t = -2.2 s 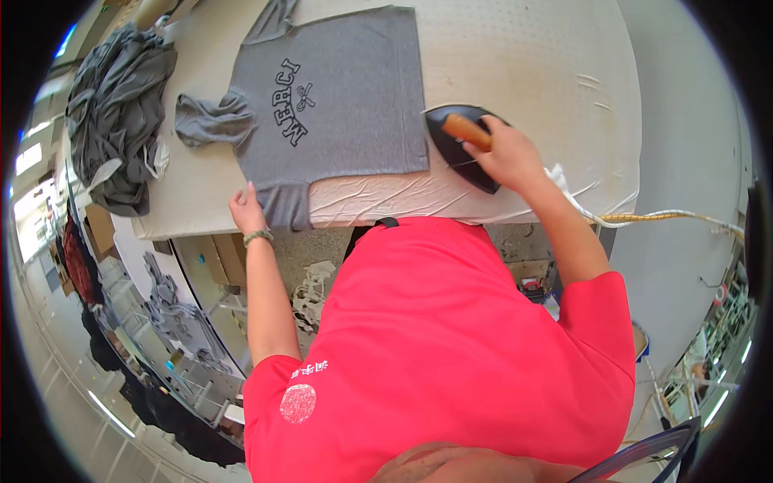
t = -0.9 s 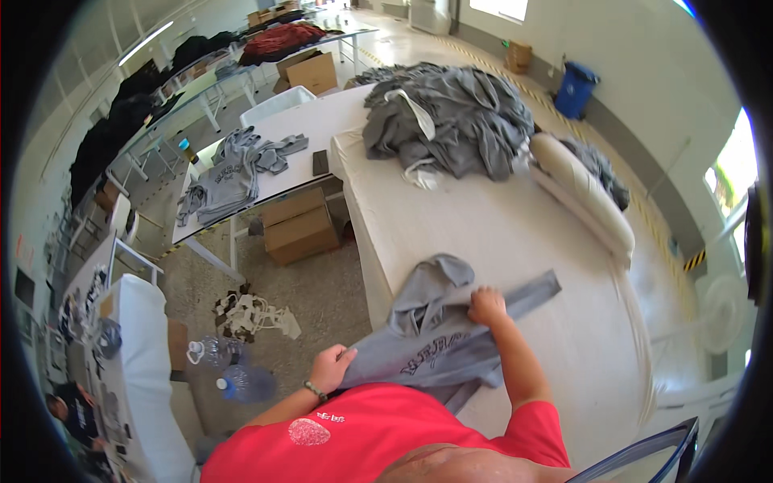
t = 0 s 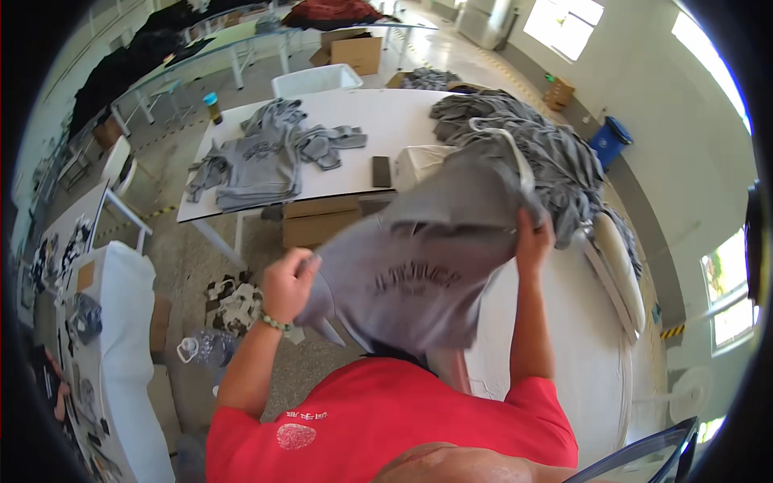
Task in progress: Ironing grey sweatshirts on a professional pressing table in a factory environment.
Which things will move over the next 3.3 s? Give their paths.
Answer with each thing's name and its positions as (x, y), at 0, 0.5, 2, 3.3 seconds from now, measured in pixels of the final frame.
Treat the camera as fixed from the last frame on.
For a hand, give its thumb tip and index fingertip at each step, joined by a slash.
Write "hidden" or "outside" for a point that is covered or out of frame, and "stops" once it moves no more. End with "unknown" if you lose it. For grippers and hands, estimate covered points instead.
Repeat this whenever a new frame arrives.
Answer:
grey MERCI hooded sweatshirt: (417, 263) (337, 162) (269, 167) (266, 176)
left hand: (317, 261)/(310, 259) (212, 201)/(210, 192) (236, 200)/(227, 202) (228, 218)/(220, 223)
right hand: (524, 212)/(526, 207) (417, 131)/(422, 120) (305, 185)/(319, 188) (309, 209)/(317, 210)

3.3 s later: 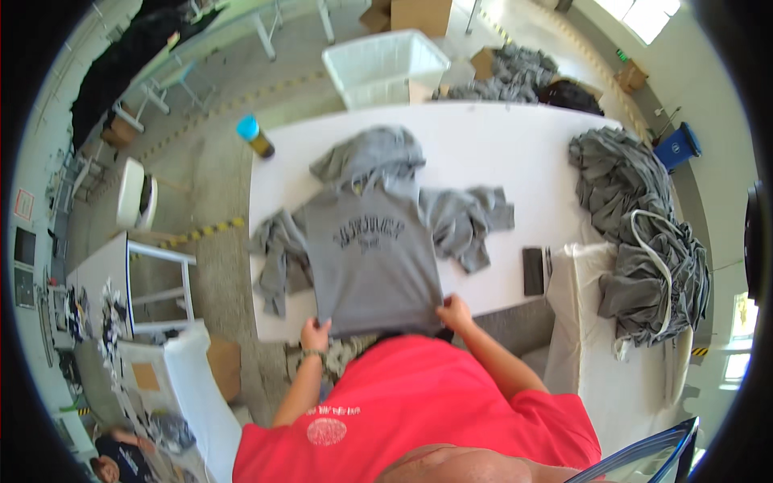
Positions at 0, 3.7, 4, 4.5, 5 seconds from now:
grey MERCI hooded sweatshirt: (372, 251) hidden (514, 339) stops
grey MERCI hooded sweatshirt: hidden (664, 434) (602, 426) (614, 438) (616, 481)
right hand: (441, 307)/(448, 302) (623, 460)/(627, 450) (579, 479)/(580, 477) outside outside

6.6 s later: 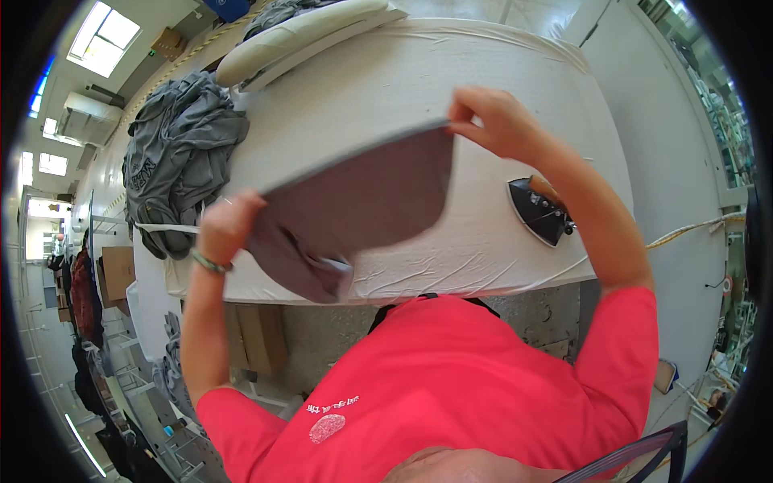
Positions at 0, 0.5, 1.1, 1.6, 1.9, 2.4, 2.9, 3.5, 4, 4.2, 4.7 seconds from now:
grey MERCI hooded sweatshirt: (332, 217) (274, 177) (329, 224) (340, 227) (328, 220) (335, 223) (335, 224) (329, 213) (319, 208) (329, 210) (342, 212)
left hand: (248, 200)/(250, 194) (293, 204)/(295, 193) (352, 250)/(350, 236) (341, 206)/(336, 203) (365, 230)/(367, 221) (361, 267)/(366, 259) (360, 263)/(362, 251) (327, 245)/(330, 242) (261, 215)/(257, 206) (285, 210)/(285, 202) (358, 251)/(359, 245)
right hand: (455, 122)/(464, 113) (426, 98)/(421, 98) (471, 208)/(471, 198) (435, 170)/(447, 168) (448, 188)/(460, 187) (462, 210)/(471, 209) (455, 218)/(451, 209) (467, 172)/(460, 170) (457, 173)/(461, 166) (452, 162)/(452, 153) (478, 163)/(475, 162)

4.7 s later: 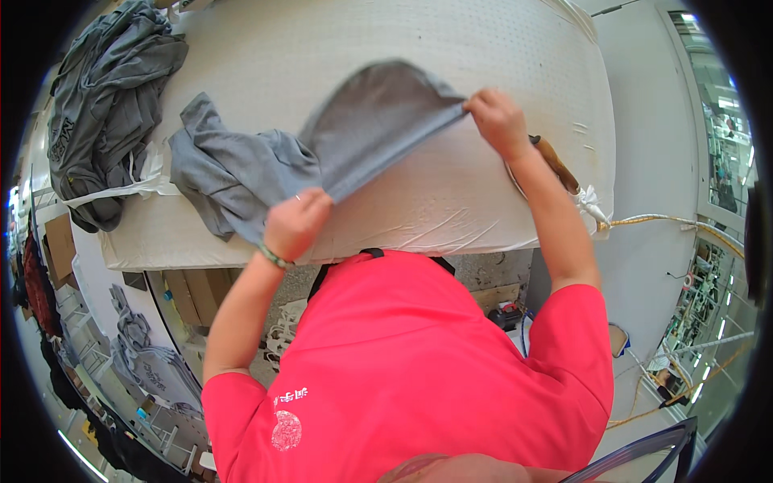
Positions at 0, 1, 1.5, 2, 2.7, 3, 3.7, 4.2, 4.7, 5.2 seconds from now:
black steam iron with wooden handle: (546, 164) (546, 164) (546, 164) (546, 164) (528, 177) (512, 195) (375, 215) (467, 193) (434, 137) (374, 162)
grey MERCI hooded sweatshirt: (302, 157) (325, 165) (313, 170) (315, 174) (318, 179) (317, 180) (309, 173) (289, 177) (313, 184) (303, 193)
left hand: (323, 206)/(325, 200) (332, 168)/(329, 159) (334, 231)/(336, 216) (389, 225)/(380, 188) (445, 212)/(446, 174) (406, 230)/(400, 197) (322, 223)/(317, 203) (410, 114)/(385, 82) (380, 116)/(361, 105) (322, 145)/(314, 151)
right hand: (475, 108)/(472, 106) (446, 143)/(458, 137) (458, 150)/(467, 149) (433, 191)/(436, 155) (537, 179)/(549, 158) (520, 188)/(526, 174) (386, 229)/(390, 211) (475, 191)/(495, 187) (441, 137)/(461, 145) (395, 181)/(402, 163)

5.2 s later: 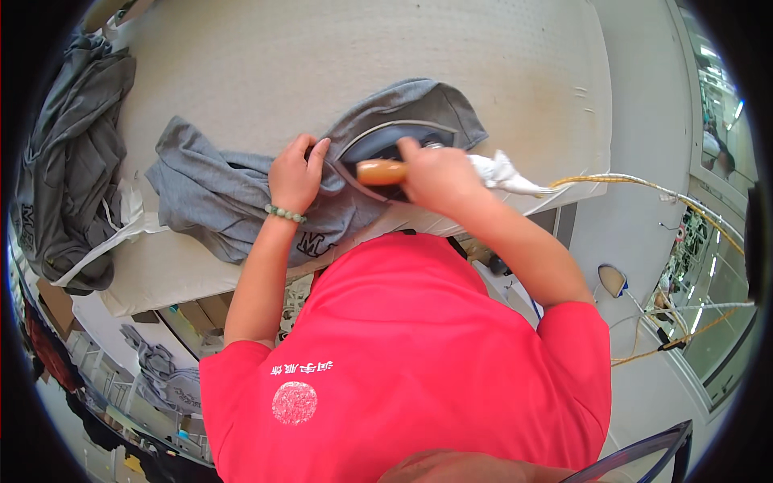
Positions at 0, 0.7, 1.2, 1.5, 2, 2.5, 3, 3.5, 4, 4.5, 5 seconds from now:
black steam iron with wooden handle: (393, 159) (517, 157) (526, 140) (531, 121) (447, 170) (273, 216) (503, 114) (547, 118) stops
grey MERCI hooded sweatshirt: (308, 193) (313, 180) (276, 183) (250, 192) (248, 205) (264, 213) (261, 192) (150, 123) (335, 227) (362, 173) (283, 117)
left hand: (324, 142)/(314, 148) (417, 177)/(423, 153) (294, 202)/(284, 187) (261, 248)/(254, 234) (244, 266)/(237, 246) (292, 260)/(298, 240) (291, 248)/(298, 229) unknown
right hand: (412, 172)/(416, 151) (528, 149)/(536, 147) (539, 130)/(543, 128) (540, 110)/(543, 109) (447, 159)/(452, 142) (262, 216)/(263, 199) (509, 103)/(512, 94) (515, 106)/(532, 76) (483, 97)/(491, 67) (452, 114)/(447, 99) (524, 148)/(521, 127)

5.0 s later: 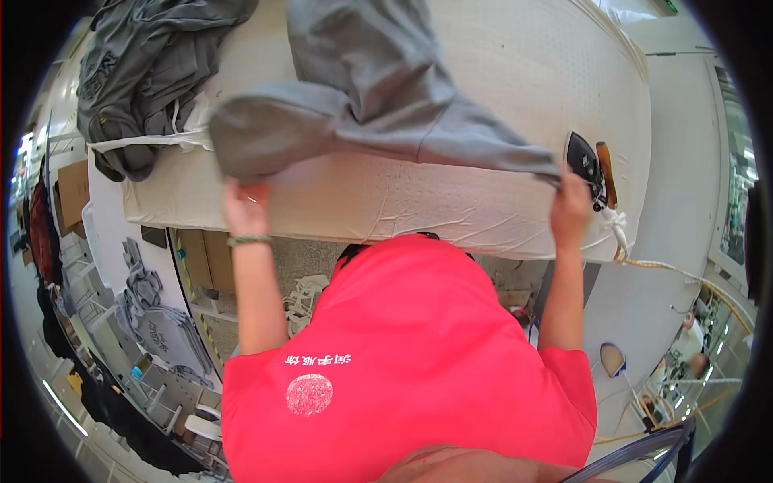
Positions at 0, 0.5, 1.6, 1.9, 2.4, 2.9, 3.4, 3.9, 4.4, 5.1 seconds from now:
grey MERCI hooded sweatshirt: (374, 97) (383, 104) (369, 113) (383, 97) (455, 164) (329, 73) (353, 127) (359, 121) (357, 116) (366, 125)
left hand: (231, 177)/(241, 166) (364, 141)/(364, 157) (325, 177)/(327, 175) (320, 135)/(325, 126) (397, 134)/(408, 114) (266, 139)/(266, 130) (322, 206)/(317, 203) (441, 194)/(450, 171) (443, 180)/(450, 154) (519, 198)/(532, 179)
right hand: (565, 191)/(566, 169) (541, 183)/(545, 178) (503, 233)/(510, 226) (541, 233)/(546, 216) (618, 256)/(615, 239) (567, 160)/(557, 138) (538, 199)/(534, 183) (479, 215)/(483, 187) (457, 198)/(462, 167) (534, 194)/(540, 184)

